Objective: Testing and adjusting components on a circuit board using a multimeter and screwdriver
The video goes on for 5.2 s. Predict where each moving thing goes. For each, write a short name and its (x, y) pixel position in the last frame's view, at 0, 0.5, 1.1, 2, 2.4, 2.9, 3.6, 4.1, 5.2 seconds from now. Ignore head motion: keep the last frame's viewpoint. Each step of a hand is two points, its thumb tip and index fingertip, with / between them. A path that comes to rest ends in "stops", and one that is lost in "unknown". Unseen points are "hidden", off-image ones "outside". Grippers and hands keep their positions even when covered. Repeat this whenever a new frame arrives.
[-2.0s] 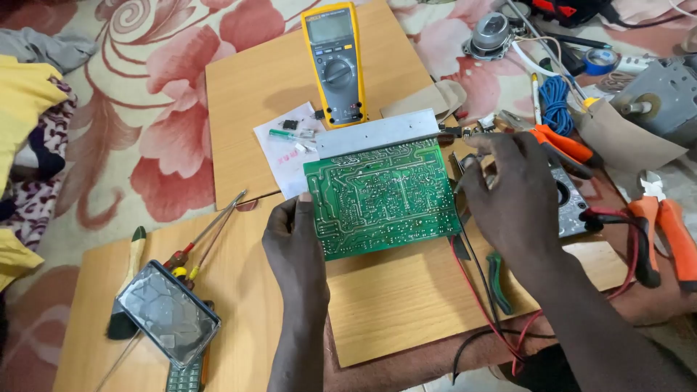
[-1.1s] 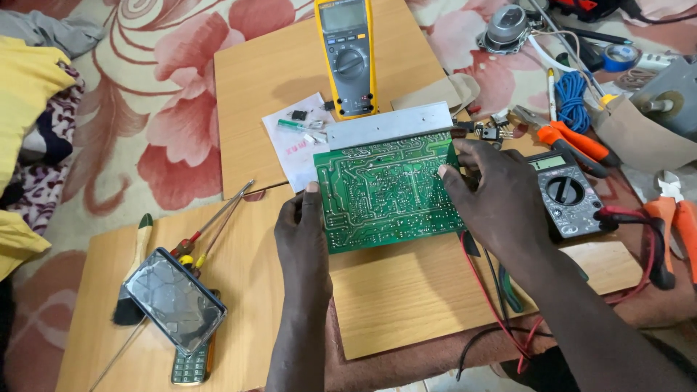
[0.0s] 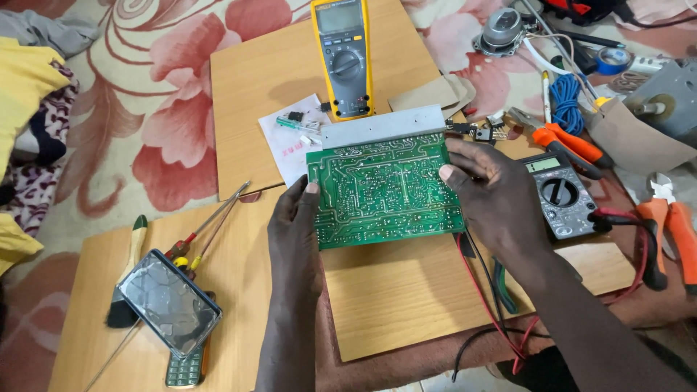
green circuit board with heatsink: (383, 180) (382, 182) (379, 180) (381, 174) (363, 136) (336, 156) (350, 207) (369, 222) (380, 236)
left hand: (321, 179)/(311, 171) (319, 190)/(305, 163) (318, 196)/(301, 166) (317, 193)/(299, 164) (277, 184)/(257, 151) (228, 189)/(231, 163) (262, 190)/(262, 191) (282, 217)/(301, 225) (256, 235)/(264, 247)
right hand: (443, 167)/(444, 139) (443, 175)/(446, 139) (443, 175)/(450, 138) (446, 170)/(453, 132) (434, 182)/(450, 112) (490, 172)/(419, 157) (411, 200)/(428, 239) (433, 201)/(453, 238) (423, 203)/(451, 232)

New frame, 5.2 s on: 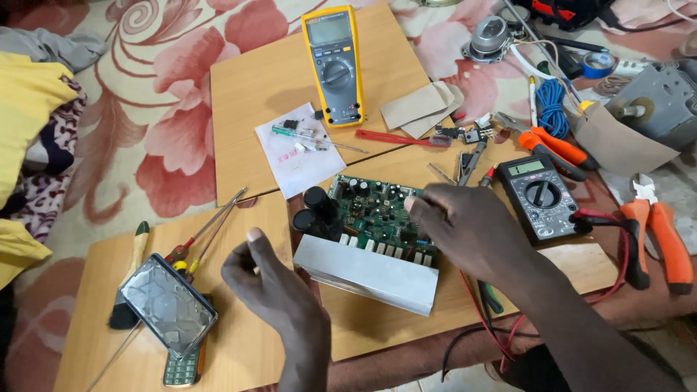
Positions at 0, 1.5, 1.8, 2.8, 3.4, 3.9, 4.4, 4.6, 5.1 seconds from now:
green circuit board with heatsink: (370, 237) (371, 252) (392, 249) (403, 251) stops
small white component: (300, 147) (300, 147) (300, 147) (300, 147) (344, 119) (387, 91) (394, 101) hidden hidden
left hand: (247, 236)/(257, 248) (312, 208)/(284, 208) (284, 206)/(281, 191) (302, 149)/(301, 140) (310, 136)/(312, 133) (396, 103)/(384, 92) (392, 110)/(386, 100) (408, 132)/(410, 123) (416, 153)/(412, 147)
right hand: (409, 205)/(436, 232) (418, 241)/(423, 250) (408, 197)/(411, 203) (446, 161)/(452, 155) (523, 108)/(524, 106) (543, 104)/(544, 102) (516, 123)/(512, 116) (467, 151)/(466, 149) (459, 178)/(463, 172)

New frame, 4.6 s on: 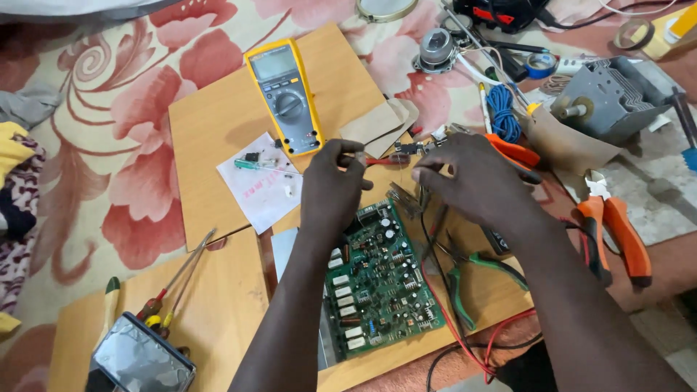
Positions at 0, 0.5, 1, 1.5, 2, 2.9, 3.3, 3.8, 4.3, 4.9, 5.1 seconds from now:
left hand: (361, 157)/(362, 147) (370, 178)/(368, 171) (374, 174)/(378, 180) (401, 192)/(403, 190) (331, 148)/(329, 147) (291, 120)/(300, 109) (267, 134)/(278, 134) (298, 138)/(296, 139) (257, 144)/(273, 149) (282, 181)/(272, 187) (269, 177)/(259, 181)
right hand: (421, 169)/(421, 166) (418, 195)/(423, 187) (436, 179)/(433, 175) (434, 164)/(432, 157) (439, 162)/(435, 156) (470, 128)/(469, 123) (467, 128)/(464, 123) (497, 110)/(493, 103) (484, 115)/(480, 112) (490, 114)/(483, 108) (489, 114)/(484, 110)

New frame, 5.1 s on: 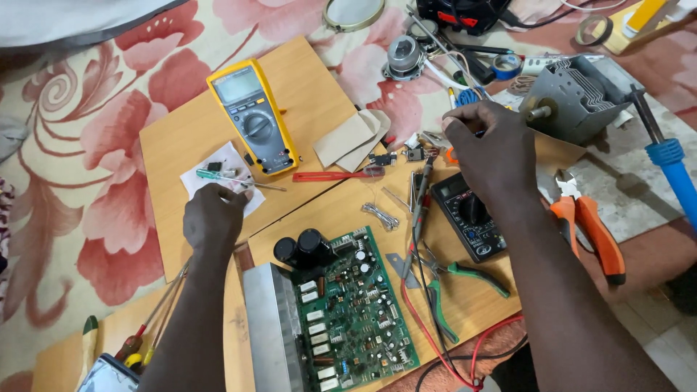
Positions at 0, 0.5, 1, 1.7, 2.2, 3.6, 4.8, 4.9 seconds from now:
black transistor with metal tab: hidden hidden hidden (398, 153) (385, 154) (360, 172) (355, 150) (359, 150)
left hand: (245, 197)/(236, 202) (311, 137)/(322, 143) (414, 141)/(404, 137) (398, 162)/(393, 152) (386, 161)/(381, 150) (359, 173)/(351, 119) (354, 156)/(356, 137) (358, 160)/(356, 141)
right hand: (455, 121)/(450, 118) (471, 109)/(466, 104) (474, 106)/(470, 101) (421, 146)/(410, 133) (405, 145)/(398, 138) (376, 180)/(370, 137) (399, 147)/(394, 126) (376, 161)/(372, 138)

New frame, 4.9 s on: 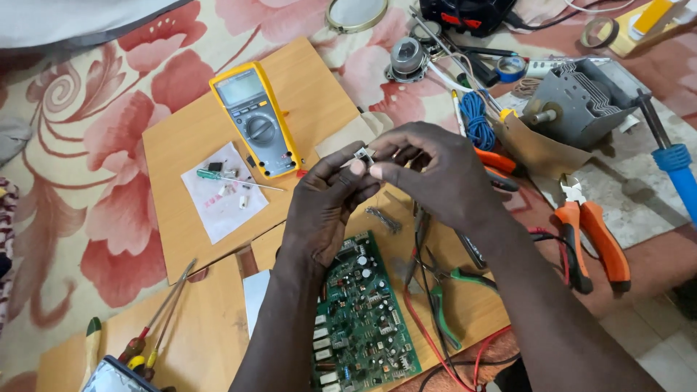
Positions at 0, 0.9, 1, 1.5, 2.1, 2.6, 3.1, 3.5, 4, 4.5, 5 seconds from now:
black transistor with metal tab: (363, 156) (364, 156) (365, 157) (328, 145) (287, 152) (351, 161) (355, 163) (355, 165) (361, 167) (285, 166) hidden
left hand: (361, 167)/(360, 146) (368, 165)/(364, 142) (368, 164)/(364, 142) (328, 151)/(325, 137) (293, 151)/(281, 146) (354, 164)/(345, 154) (362, 167)/(352, 160) (363, 167)/(354, 160) (360, 168)/(356, 157) (284, 177)/(290, 165) (98, 281)/(107, 266)
right hand: (380, 168)/(377, 145) (378, 162)/(374, 149) (379, 164)/(374, 152) (465, 111)/(461, 101) (371, 187)/(356, 186) (369, 172)/(369, 153) (368, 171)/(367, 159) (369, 172)/(366, 161) (370, 178)/(369, 152) (387, 175)/(387, 159) (371, 201)/(365, 186)

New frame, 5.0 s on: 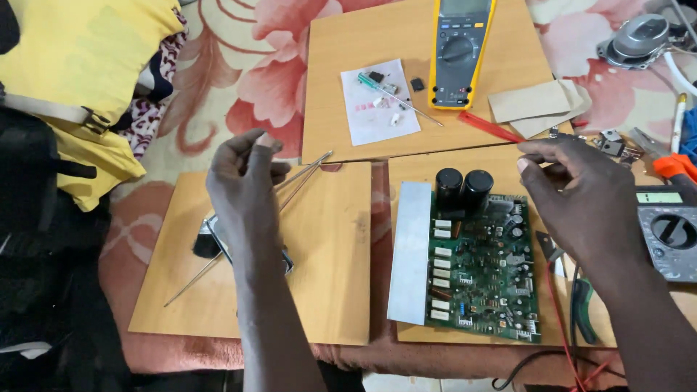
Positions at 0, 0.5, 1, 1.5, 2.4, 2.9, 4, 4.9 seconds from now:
red-handled screwdriver: (279, 186) (279, 186) (267, 199) (265, 182) (552, 127) (543, 148) (530, 153) (524, 157)
left hand: (265, 142)/(267, 134) (249, 195)/(253, 203) (262, 207)/(270, 196) (281, 174)/(283, 165) (477, 93)/(485, 79) (447, 95)/(441, 81) (452, 96)/(448, 78) (442, 101)/(457, 86)
right hand: (525, 164)/(521, 148) (479, 178)/(475, 163) (469, 186)/(461, 172) (472, 188)/(467, 175) (562, 151)/(535, 152) (534, 175)/(521, 163) (521, 179)/(505, 163) (526, 172)/(498, 167)

